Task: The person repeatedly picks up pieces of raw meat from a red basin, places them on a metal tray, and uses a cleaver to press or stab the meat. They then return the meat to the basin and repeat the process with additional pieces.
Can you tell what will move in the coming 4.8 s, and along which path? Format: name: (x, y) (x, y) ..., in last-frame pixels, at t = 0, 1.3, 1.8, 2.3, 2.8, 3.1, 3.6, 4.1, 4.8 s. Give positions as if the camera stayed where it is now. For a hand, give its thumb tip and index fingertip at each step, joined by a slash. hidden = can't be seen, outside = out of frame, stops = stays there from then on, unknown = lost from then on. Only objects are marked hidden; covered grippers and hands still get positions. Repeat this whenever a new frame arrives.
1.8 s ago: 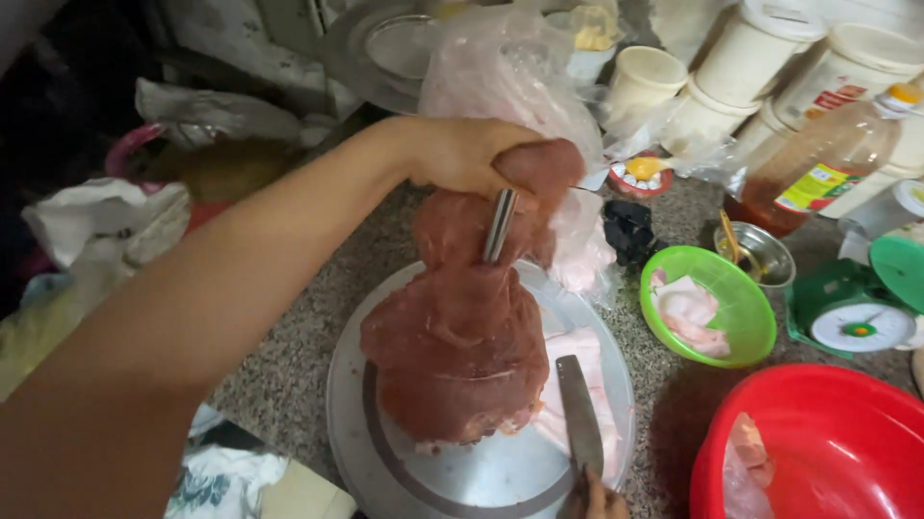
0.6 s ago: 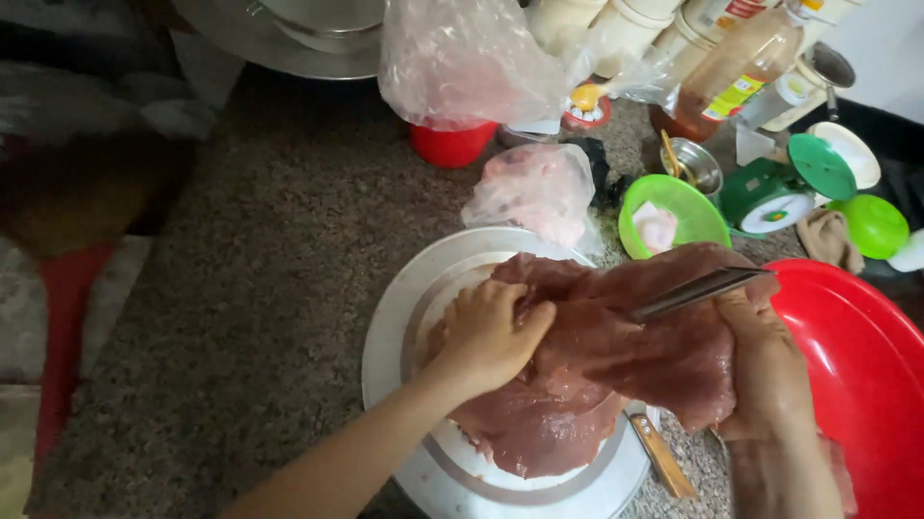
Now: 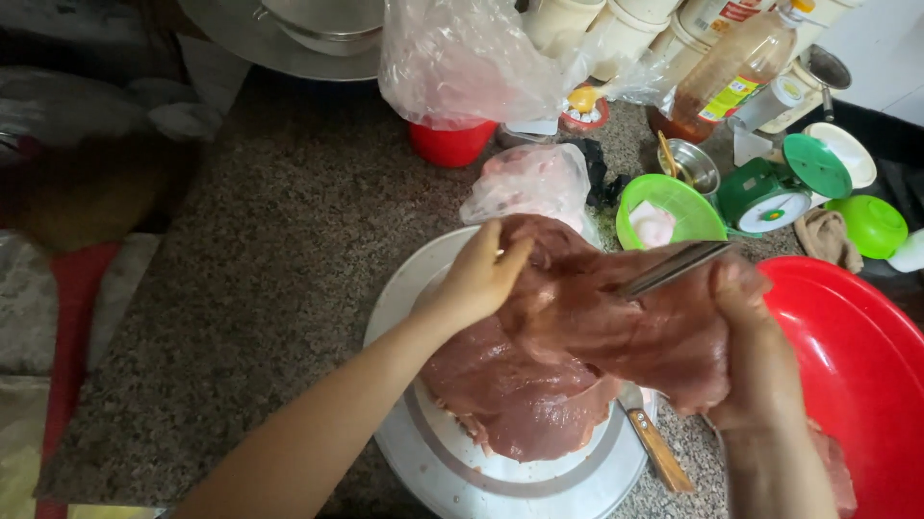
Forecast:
broad slab of raw red meat: (614, 306) (547, 357) (554, 364) (559, 361) (572, 365) (582, 362) (567, 357) (558, 363) (538, 360)
left hand: (533, 240)/(518, 251) (529, 274)/(560, 259) (532, 273)/(544, 253) (518, 307)/(545, 295) (533, 358)/(521, 321) (517, 408)/(540, 360) (513, 397)/(530, 365) (529, 420)/(538, 409) (557, 264)/(503, 242)
right hand: (720, 271)/(701, 268) (628, 320)/(619, 315) (620, 334)/(613, 323) (619, 333)/(624, 307) (652, 356)/(659, 344) (605, 427)/(619, 385) (613, 415)/(608, 388) (635, 416)/(624, 407) (631, 397)/(627, 391)

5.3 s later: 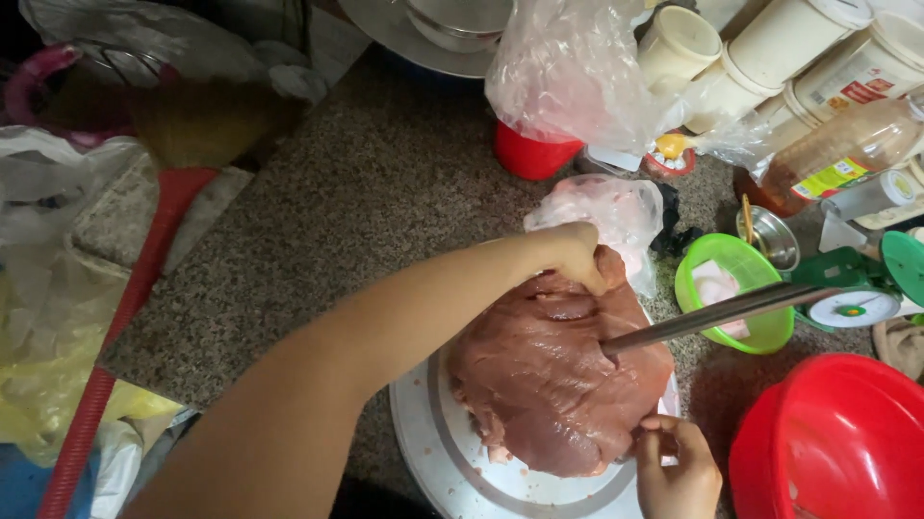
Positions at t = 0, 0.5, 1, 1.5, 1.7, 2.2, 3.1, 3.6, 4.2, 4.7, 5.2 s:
left hand: (605, 295)/(586, 255) (571, 270)/(562, 259) (529, 274)/(531, 257) (486, 315)/(480, 298) (470, 314)/(463, 306) (477, 323)/(481, 328) (553, 428)/(568, 399) (568, 391)/(579, 384) (592, 389)/(582, 383) (553, 429)/(585, 415) (593, 391)/(611, 383)
right hand: (653, 436)/(647, 424) (650, 431)/(646, 424) (656, 432)/(649, 421) (655, 429)/(650, 418) (658, 431)/(650, 420) (663, 444)/(662, 435) (591, 447)/(614, 438) (625, 425)/(634, 415) (669, 413)/(672, 411) (624, 487)/(629, 467) outside

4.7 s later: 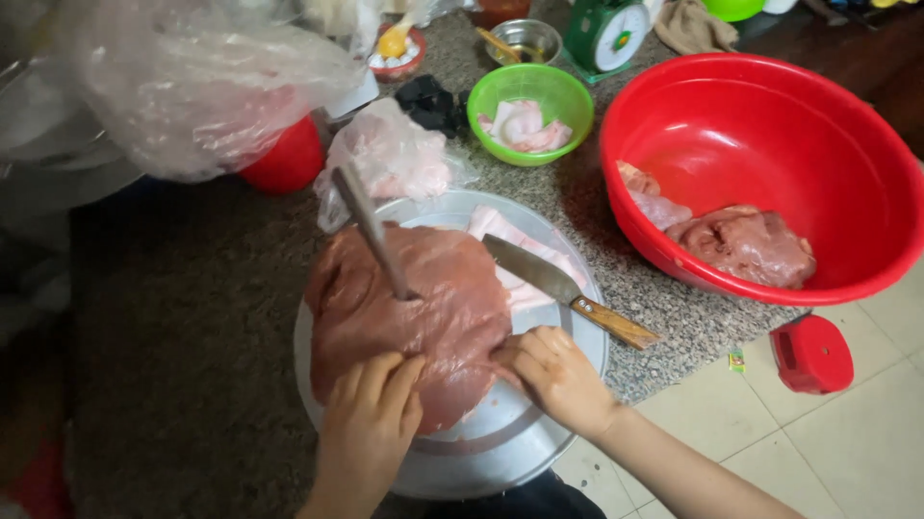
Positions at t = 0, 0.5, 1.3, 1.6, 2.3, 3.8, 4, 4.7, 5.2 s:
broad slab of raw red meat: (411, 320) (416, 309) (432, 326) stops
wooden-handled cleaver knife: (560, 288) (560, 288) (560, 288) (559, 279) (611, 276) hidden (523, 209) (490, 217) (458, 248)
pale pink sheet of pork fat: (523, 259) (523, 259) (523, 259) (523, 259) (515, 255) (439, 263) (426, 266) (411, 297) (389, 314)
left hand: (411, 392)/(420, 360) (418, 332)/(423, 314) unknown
right hand: (498, 376)/(493, 357) (591, 340)/(587, 328) (624, 217)/(612, 213) (584, 317)/(576, 305) (637, 327)/(634, 306) unknown

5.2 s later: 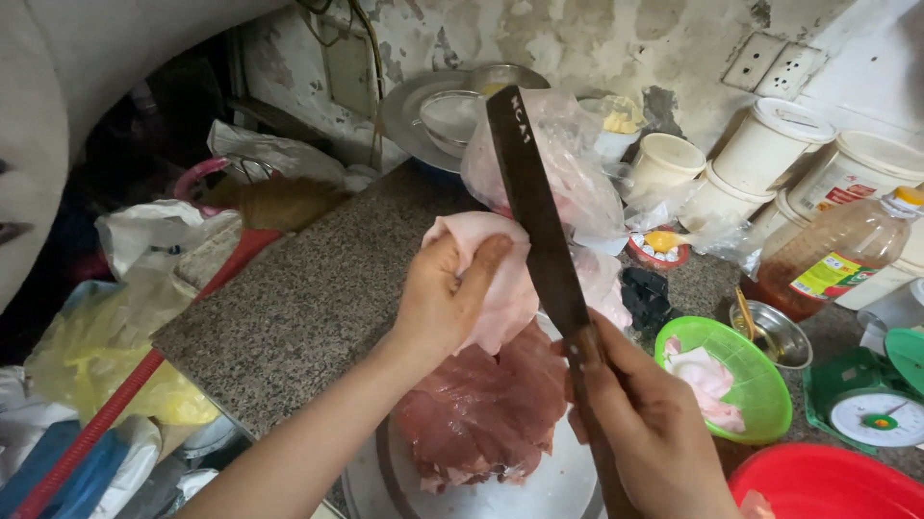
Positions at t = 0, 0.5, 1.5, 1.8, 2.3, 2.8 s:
wooden-handled cleaver knife: (552, 267) (668, 374) (556, 434) stops
pale pink sheet of pork fat: (494, 277) (506, 278) (507, 336) (511, 347) (490, 326) (496, 344)
left hand: (504, 242)/(511, 265) (512, 217)/(529, 234) (517, 353)/(493, 358) (513, 343)/(524, 347) (480, 342)/(455, 322) (454, 388)/(425, 346)
right hand: (587, 361)/(560, 328) (692, 458)/(684, 424) (546, 317)/(514, 352) (539, 330)/(528, 329) (539, 339)/(550, 332) (560, 399)/(574, 382)

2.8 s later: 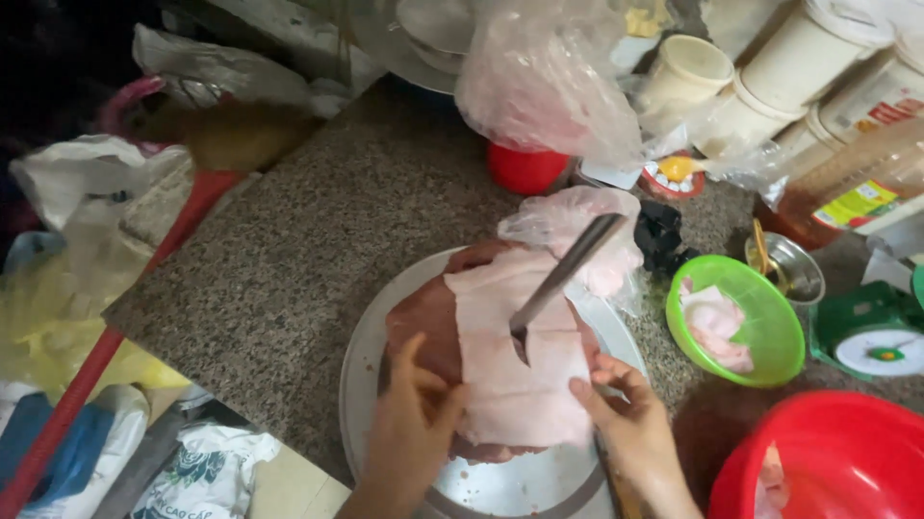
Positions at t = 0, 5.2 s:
pale pink sheet of pork fat: (520, 353) (471, 371)
left hand: (463, 388)/(424, 336) (659, 448)/(636, 333)
right hand: (582, 385)/(596, 362) (794, 334)/(782, 312)

